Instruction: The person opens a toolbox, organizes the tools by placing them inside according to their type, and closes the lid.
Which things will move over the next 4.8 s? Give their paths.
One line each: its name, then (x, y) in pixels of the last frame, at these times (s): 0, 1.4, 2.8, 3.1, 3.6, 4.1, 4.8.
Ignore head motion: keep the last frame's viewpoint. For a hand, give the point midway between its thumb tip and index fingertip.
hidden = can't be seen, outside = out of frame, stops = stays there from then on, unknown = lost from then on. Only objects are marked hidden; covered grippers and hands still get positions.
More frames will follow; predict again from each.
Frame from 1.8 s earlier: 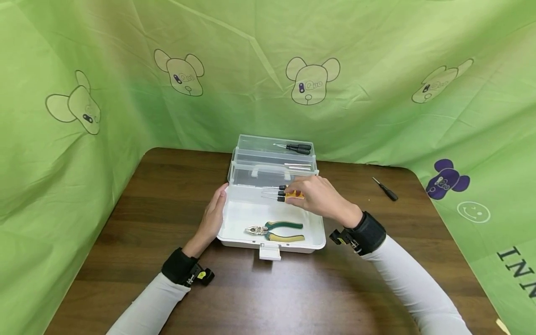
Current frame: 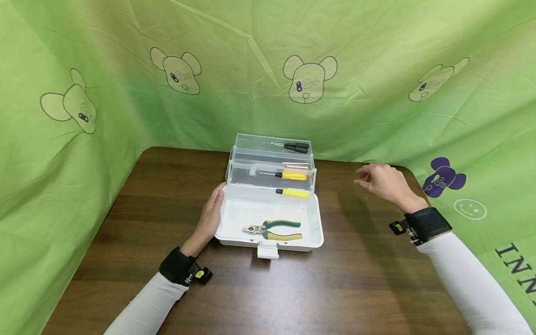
small black screwdriver: hidden (382, 186) (379, 189) (376, 184) (367, 176) (351, 166) (328, 154)
right hand: (364, 179) (390, 187) (389, 191) (385, 188) (376, 178) (360, 168) (337, 156)

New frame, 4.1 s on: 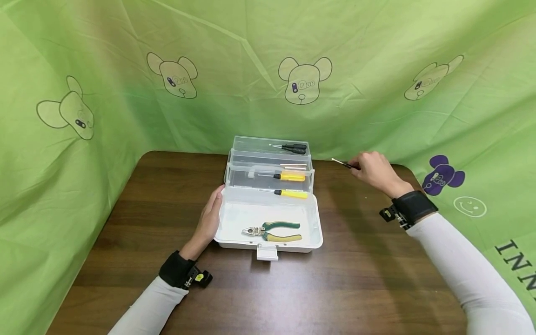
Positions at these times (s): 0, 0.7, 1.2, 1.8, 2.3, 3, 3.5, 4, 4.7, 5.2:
small black screwdriver: (348, 166) (325, 155) (307, 150) (290, 147) (289, 150) (293, 154) stops
right hand: (358, 167) (335, 156) (317, 153) (299, 150) (296, 152) (304, 145) (320, 142) (317, 156) (312, 153) (313, 149)

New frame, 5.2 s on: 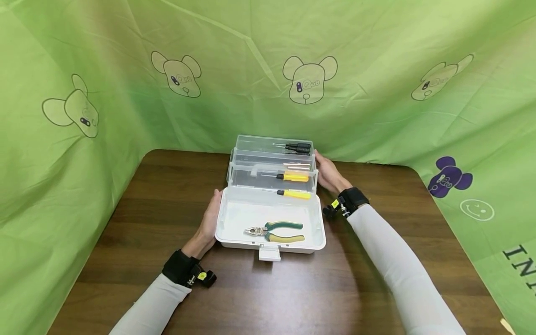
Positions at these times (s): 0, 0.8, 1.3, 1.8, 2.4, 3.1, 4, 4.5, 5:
white toolbox with clear lid: (272, 200) (273, 198) (273, 197) (273, 197) (273, 200) (272, 205) (273, 212) stops
right hand: (317, 149) (326, 136) (332, 137) (332, 142) (328, 148) (324, 168) (320, 211) (317, 230) (316, 229)

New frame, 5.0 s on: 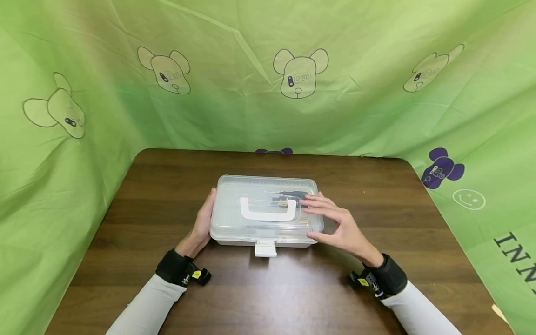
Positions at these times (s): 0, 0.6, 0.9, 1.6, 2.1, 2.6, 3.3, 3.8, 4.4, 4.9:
left hand: (222, 188) (214, 179) (222, 181) (229, 185) (230, 185) (231, 186) (233, 187) (233, 187) (237, 194) (238, 198)
right hand: (310, 225) (298, 275) (287, 272) (277, 257) (271, 256) (270, 250) (269, 245) (271, 244) stops

